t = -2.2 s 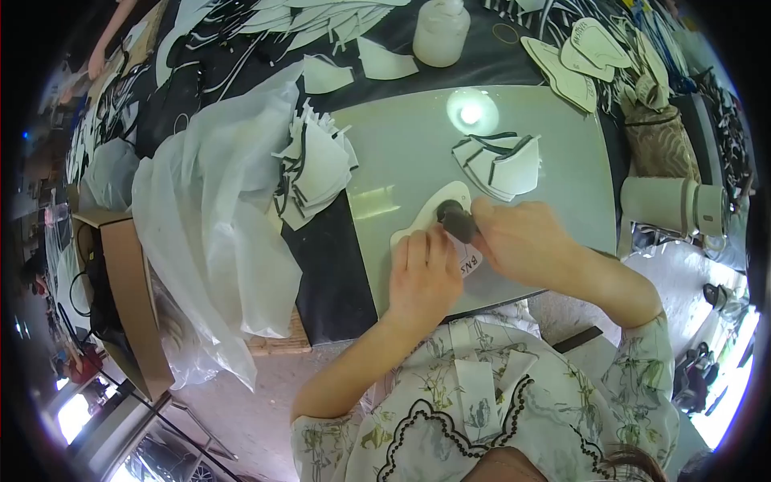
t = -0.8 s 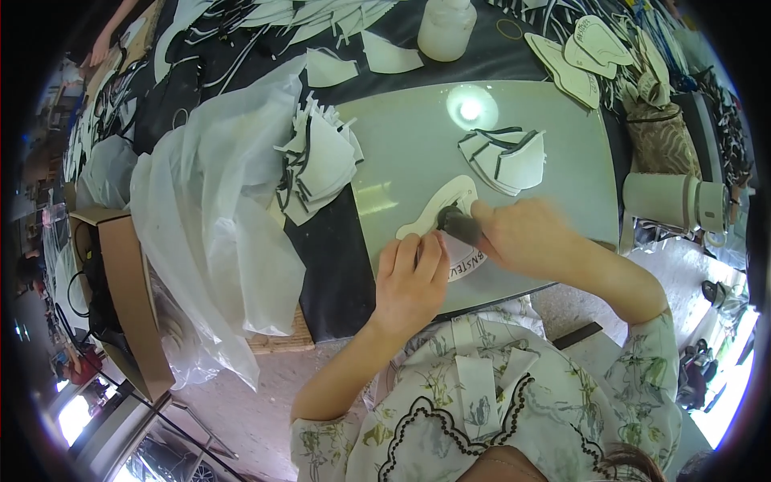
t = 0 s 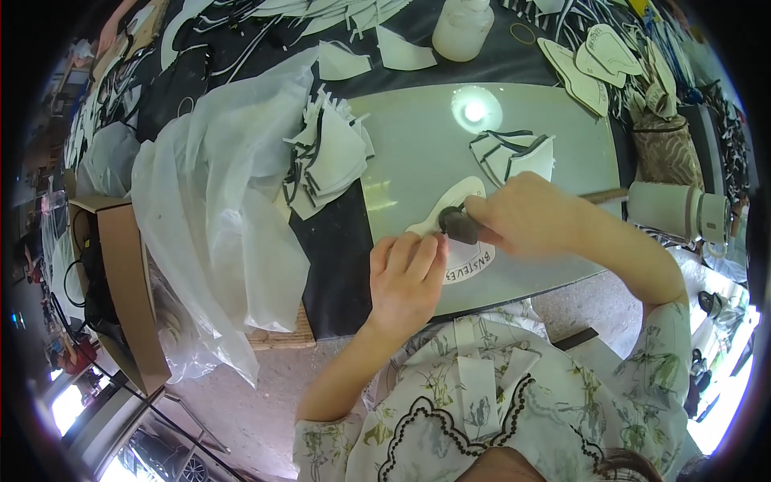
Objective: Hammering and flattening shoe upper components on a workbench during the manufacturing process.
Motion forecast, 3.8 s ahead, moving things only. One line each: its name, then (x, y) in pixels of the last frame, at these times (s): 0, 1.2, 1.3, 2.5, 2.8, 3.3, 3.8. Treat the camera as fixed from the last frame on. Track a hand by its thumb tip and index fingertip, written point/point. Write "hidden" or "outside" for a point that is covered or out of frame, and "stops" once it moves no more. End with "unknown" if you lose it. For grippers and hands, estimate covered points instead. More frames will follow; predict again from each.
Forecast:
wooden-handled cobbler's hammer: (479, 223) (464, 240) (463, 240) (498, 214) (495, 208) (526, 204) (575, 210)
white shoe piece with black trim: (460, 251) (452, 256) (454, 257) (452, 241) (448, 241) (327, 148) (334, 154)
left hand: (438, 263)/(440, 240) (435, 268)/(430, 260) (434, 266)/(430, 260) (425, 260)/(415, 241) (423, 257)/(416, 245) (301, 172)/(292, 171) (519, 167)/(514, 139)
right hand: (475, 235)/(490, 214) (460, 253)/(467, 233) (458, 252)/(465, 233) (484, 222)/(505, 213) (474, 215)/(496, 209) (521, 198)/(514, 217) (588, 175)/(568, 188)

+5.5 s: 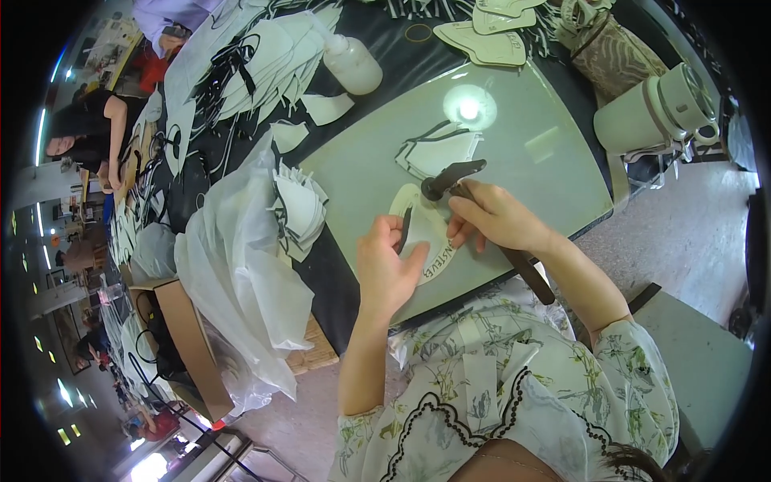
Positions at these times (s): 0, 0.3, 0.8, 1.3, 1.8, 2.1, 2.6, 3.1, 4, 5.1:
wooden-handled cobbler's hammer: (475, 210) (463, 221) (449, 215) (439, 214) (424, 235) (471, 203) (445, 188) (446, 187) (446, 197) (437, 194)
white shoe piece with black trim: (422, 231) (421, 242) (425, 241) (420, 251) (406, 258) (418, 239) (418, 240) (417, 233) (421, 236) (425, 235)
left hand: (425, 244)/(408, 229) (416, 248)/(396, 233) (395, 258)/(374, 244) (422, 256)/(370, 225) (410, 262)/(374, 238) (421, 264)/(377, 235) (431, 265)/(403, 227) (418, 235)/(401, 217) (412, 228)/(404, 218) (419, 238)/(419, 221)
right hand: (453, 201)/(450, 211) (439, 221)/(434, 219) (430, 235)/(433, 236) (411, 214)/(415, 217) (395, 246)/(406, 239) (444, 214)/(440, 215) (422, 199)/(415, 198) (438, 200)/(455, 185) (440, 213)/(459, 194) (435, 209)/(451, 188)

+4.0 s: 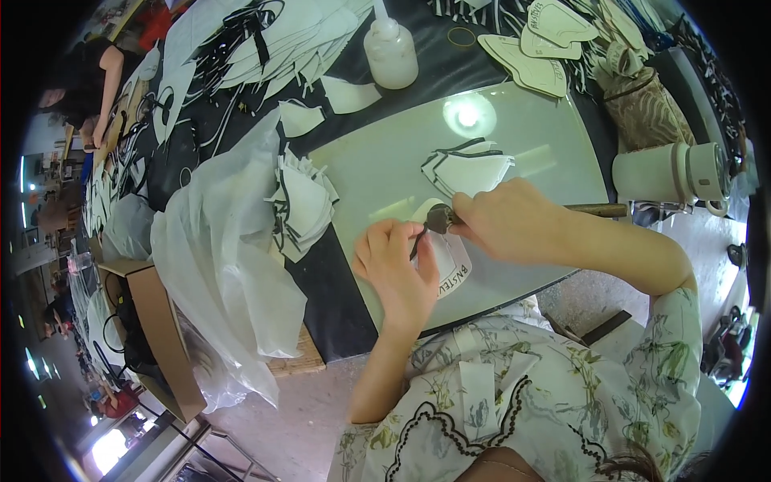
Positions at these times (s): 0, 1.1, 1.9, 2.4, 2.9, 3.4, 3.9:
wooden-handled cobbler's hammer: (467, 217) (461, 213) (461, 216) (465, 220) (461, 228) stops
left hand: (424, 242)/(419, 231) (430, 253)/(434, 237) (429, 261)/(430, 242) (427, 262)/(423, 242) (435, 267)/(427, 245) (427, 263)/(424, 248) (431, 268)/(424, 249)

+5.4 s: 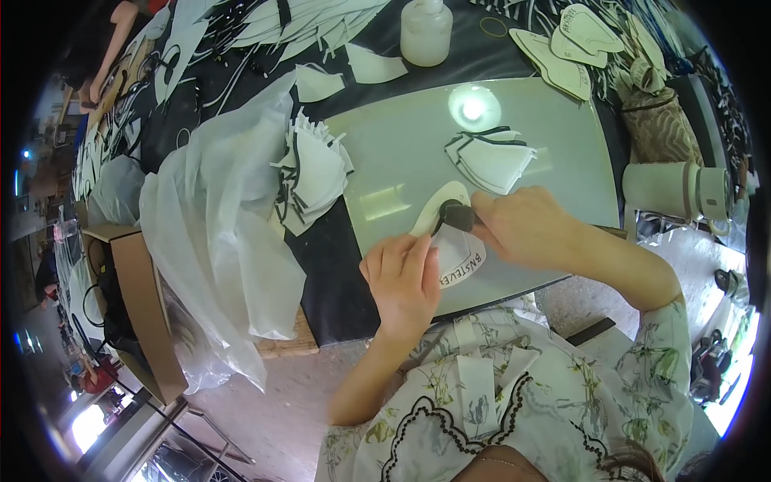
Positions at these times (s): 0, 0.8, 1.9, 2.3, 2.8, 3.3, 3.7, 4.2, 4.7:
wooden-handled cobbler's hammer: (479, 218) (467, 224) (453, 246) (452, 251) (504, 202) (484, 208) (521, 221) (530, 210) (532, 212)
cream lettered shoe template: (447, 239) (445, 241) (442, 243) (441, 238) (443, 245) (443, 245) (443, 245) (460, 247) (449, 245)
white shoe piece with black trim: (452, 249) (451, 254) (443, 266) (441, 267) (445, 250) (445, 251) (336, 175) (322, 166) (319, 160)
left hand: (432, 255)/(430, 240) (430, 274)/(432, 251) (432, 278)/(419, 275) (428, 277)/(412, 275) (424, 272)/(411, 255) (423, 262)/(421, 260) (325, 208)/(313, 205) (459, 261)/(458, 225) (314, 161)/(298, 160)
right hand: (470, 229)/(492, 214) (461, 238)/(478, 218) (447, 266)/(460, 242) (443, 264)/(455, 241) (470, 228)/(489, 212) (473, 219)/(490, 211) (502, 177)/(499, 207) (516, 164)/(496, 181) (521, 164)/(509, 186)

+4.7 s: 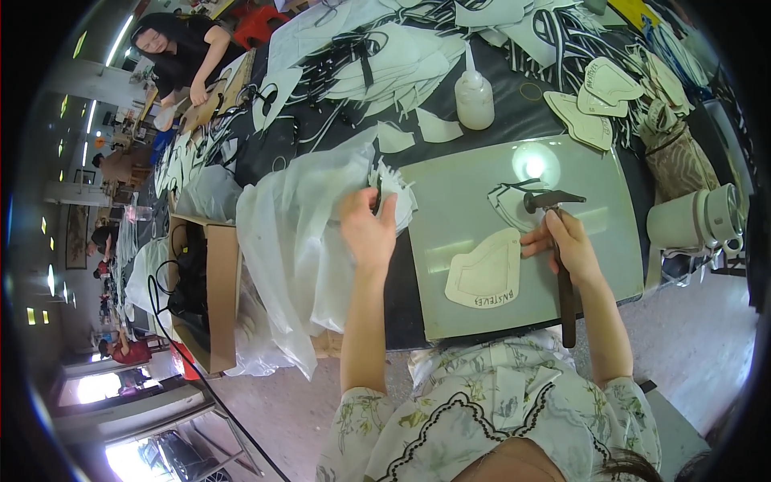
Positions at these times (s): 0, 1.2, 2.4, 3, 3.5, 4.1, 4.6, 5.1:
wooden-handled cobbler's hammer: (560, 251) (503, 218) (488, 198) (494, 188) (588, 201) (585, 217) (583, 216) (566, 246)
white shoe piece with black trim: (394, 198) (478, 246) (464, 231) (459, 225) (392, 202) stops
white shoe piece with black trim: (516, 206) (516, 206) (516, 206) (516, 206) (516, 206) (534, 195) (534, 196) (473, 239)
left hand: (390, 198)/(378, 196) (466, 231)/(466, 225) (462, 256)/(457, 234) (451, 240)/(439, 218) (381, 211)/(364, 205) (512, 207)/(509, 181) (518, 207)/(512, 179) (459, 250)/(455, 244)
right hand: (550, 210)/(542, 229) (490, 224)/(490, 210) (475, 204)/(497, 200) (482, 195)/(501, 193) (577, 163)/(573, 193) (575, 182)/(575, 206) (571, 183)/(574, 208) (548, 223)/(545, 238)

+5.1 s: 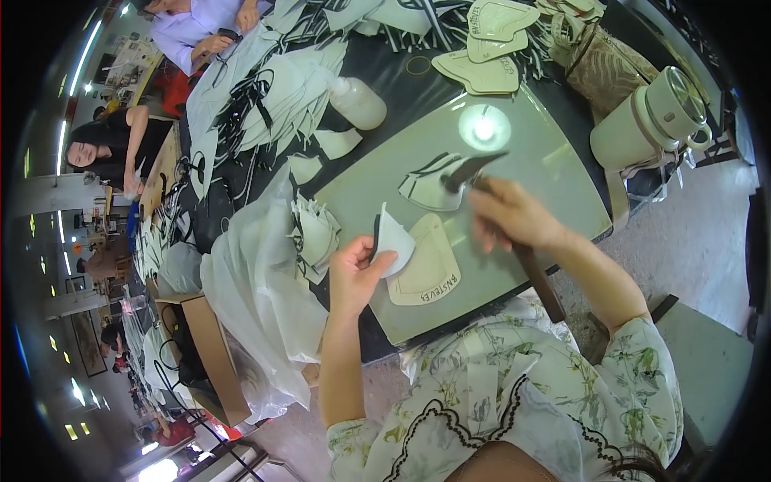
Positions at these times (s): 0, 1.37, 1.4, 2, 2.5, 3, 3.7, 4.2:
wooden-handled cobbler's hammer: (499, 211) (459, 247) (459, 246) (450, 243) (451, 231) stops
white shoe piece with black trim: (394, 241) (422, 274) (421, 274) (416, 270) (418, 266) (417, 259) (424, 258) (423, 257)
left hand: (393, 253)/(388, 248) (409, 277)/(400, 278) (409, 277)/(400, 277) (446, 328)/(438, 298) (450, 307)/(439, 285) (426, 255)/(418, 246) (433, 261)/(425, 246) (430, 264)/(425, 250)
right hand: (469, 196)/(474, 211) (441, 245)/(447, 246) (442, 246)/(447, 247) (427, 243)/(436, 240) (439, 242)/(460, 227) (453, 239)/(470, 220) (453, 236)/(464, 215) (445, 239)/(462, 219)

